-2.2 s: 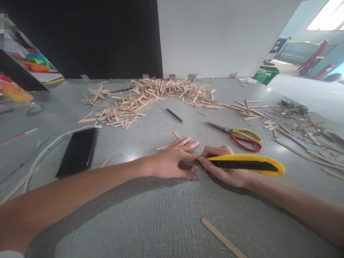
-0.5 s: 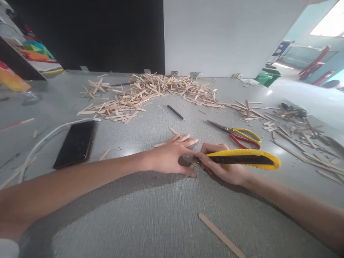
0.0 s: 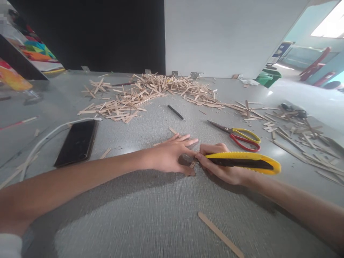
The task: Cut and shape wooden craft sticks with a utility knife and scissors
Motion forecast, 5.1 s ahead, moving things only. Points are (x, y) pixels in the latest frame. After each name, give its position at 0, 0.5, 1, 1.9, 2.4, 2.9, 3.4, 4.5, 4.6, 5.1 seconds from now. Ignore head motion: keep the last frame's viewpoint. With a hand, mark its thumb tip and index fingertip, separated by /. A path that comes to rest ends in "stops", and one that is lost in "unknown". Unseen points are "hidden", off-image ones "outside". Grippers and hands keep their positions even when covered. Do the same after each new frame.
yellow and black utility knife: (240, 162) (239, 159) (237, 158) (238, 160) (237, 161) (238, 156) (238, 159) (236, 152) (236, 154) (247, 148)
notched wooden craft stick: (192, 164) (192, 164) (192, 165) (192, 165) (192, 164) (192, 165) (192, 165) (192, 164) (193, 164) (200, 168)
left hand: (195, 177)/(203, 162) (197, 177)/(203, 160) (196, 177)/(201, 163) (196, 178)/(202, 161) (195, 176)/(199, 165) (196, 178)/(203, 160) (196, 178)/(203, 160) (196, 177)/(200, 162) (196, 177)/(203, 156) (198, 164)/(198, 165)
right hand: (196, 157)/(209, 167) (196, 155)/(205, 166) (194, 156)/(206, 168) (196, 156)/(205, 167) (195, 156)/(209, 166) (196, 154)/(206, 165) (197, 155)/(207, 166) (196, 153)/(207, 165) (196, 153)/(204, 165) (205, 143)/(207, 153)

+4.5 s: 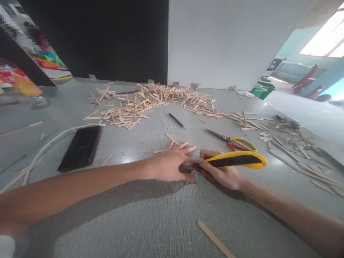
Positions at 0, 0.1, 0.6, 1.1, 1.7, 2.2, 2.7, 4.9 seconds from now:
yellow and black utility knife: (233, 161) (233, 162) (242, 156) (255, 151) (262, 152) (248, 157) (266, 145) hidden
notched wooden craft stick: (192, 171) (193, 171) (200, 174) (198, 166) (191, 165) (197, 124) (201, 130) (199, 135)
left hand: (195, 184)/(200, 170) (196, 184)/(202, 164) (198, 171)/(198, 172) (197, 188)/(198, 184) (178, 170)/(183, 172) (191, 125)/(193, 142) (197, 129)/(199, 141) (205, 157)/(209, 148)
right hand: (196, 161)/(206, 172) (197, 160)/(204, 172) (205, 151)/(206, 161) (221, 135)/(223, 123) (240, 142)/(218, 131) (237, 137)/(226, 114) (270, 148)/(247, 126) unknown

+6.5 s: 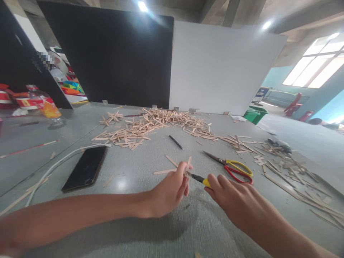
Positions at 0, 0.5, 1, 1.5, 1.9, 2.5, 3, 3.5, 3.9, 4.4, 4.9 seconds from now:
notched wooden craft stick: (188, 166) (183, 168) (186, 169) (186, 169) (187, 168) (192, 175) (189, 172) (185, 167) (185, 167) (187, 170) (187, 169)
left hand: (192, 178)/(194, 174) (185, 181)/(189, 171) (183, 183)/(189, 170) (183, 184)/(189, 169) (184, 184)/(190, 168) (189, 190)/(198, 174) (190, 183)/(195, 174) (185, 181)/(188, 169) (184, 181)/(188, 169) (185, 183)/(189, 170) (184, 185)/(190, 171)
right hand: (212, 186)/(212, 188) (212, 184)/(208, 189) (205, 184)/(205, 190) (211, 183)/(208, 189) (207, 182)/(207, 187) (207, 186)/(217, 193) (214, 184)/(213, 188) (204, 180)/(206, 184) (208, 182)/(206, 185) (209, 181)/(208, 186) (213, 183)/(209, 188)

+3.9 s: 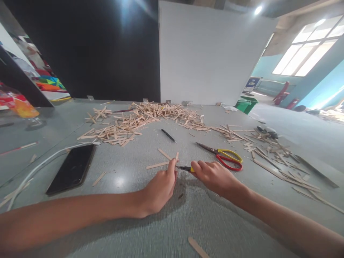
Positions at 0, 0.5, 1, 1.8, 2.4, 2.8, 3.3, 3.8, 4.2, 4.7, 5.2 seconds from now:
yellow and black utility knife: (197, 171) (199, 177) (198, 177) (198, 175) (197, 173) (197, 171) (200, 173) (198, 175) (201, 178) stops
left hand: (176, 173)/(179, 161) (177, 175)/(180, 163) (175, 177)/(181, 163) (176, 175)/(180, 161) (175, 175)/(179, 160) (175, 175)/(179, 160) (179, 176)/(183, 159) (176, 174)/(182, 158) (179, 174)/(181, 172) stops
right hand: (199, 172)/(197, 176) (200, 171)/(199, 176) (203, 173)/(200, 178) (196, 169)/(198, 173) (194, 170)/(196, 173) (191, 170)/(195, 173) (193, 171)/(195, 172) (200, 174)/(192, 170) (209, 181)/(198, 180) (210, 182)/(198, 181) (210, 183)/(198, 183)

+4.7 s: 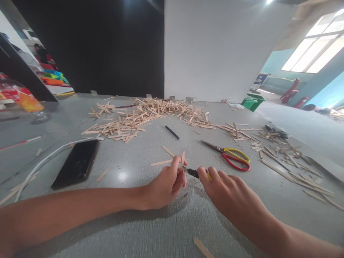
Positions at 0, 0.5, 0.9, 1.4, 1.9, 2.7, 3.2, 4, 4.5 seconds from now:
yellow and black utility knife: (209, 178) (209, 177) (210, 177) (209, 178) (209, 178) (210, 182) (213, 184) (205, 176) (203, 172)
left hand: (187, 174)/(187, 169) (187, 176)/(188, 169) (188, 174)/(190, 166) (189, 173)/(188, 171) (189, 176)/(188, 172) (183, 176)/(189, 165) (181, 177)/(188, 166) (181, 176)/(185, 163) (182, 174)/(185, 163)
right hand: (218, 182)/(205, 180) (218, 183)/(205, 182) (218, 183)/(206, 181) (218, 184)/(205, 183) (219, 184)/(205, 183) (217, 185)/(207, 187) (210, 177)/(204, 180) (208, 174)/(203, 179) (204, 170)/(201, 175)

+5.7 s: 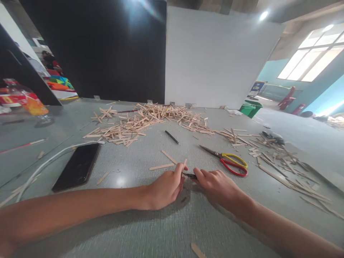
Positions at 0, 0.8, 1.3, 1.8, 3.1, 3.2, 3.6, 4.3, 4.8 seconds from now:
yellow and black utility knife: (203, 178) (203, 177) (210, 185) (206, 177) (220, 185) (220, 185) (220, 184) (217, 184) (212, 191)
notched wooden craft stick: (184, 166) (184, 165) (185, 167) (184, 164) (194, 174) (195, 174) (194, 172) (189, 165) (184, 162)
left hand: (184, 179)/(189, 171) (183, 180)/(188, 171) (184, 181)/(190, 172) (188, 178)/(191, 171) (193, 183)/(198, 182) (193, 183)/(198, 183) (192, 181)/(196, 184) (190, 173)/(189, 178) (187, 170)/(186, 173)
right hand: (205, 179)/(199, 182) (200, 177)/(198, 180) (206, 177)/(200, 181) (200, 177)/(199, 176) (202, 183)/(217, 194) (202, 182)/(216, 194) (201, 182)/(216, 192) (195, 177)/(209, 189) (189, 177)/(198, 193)

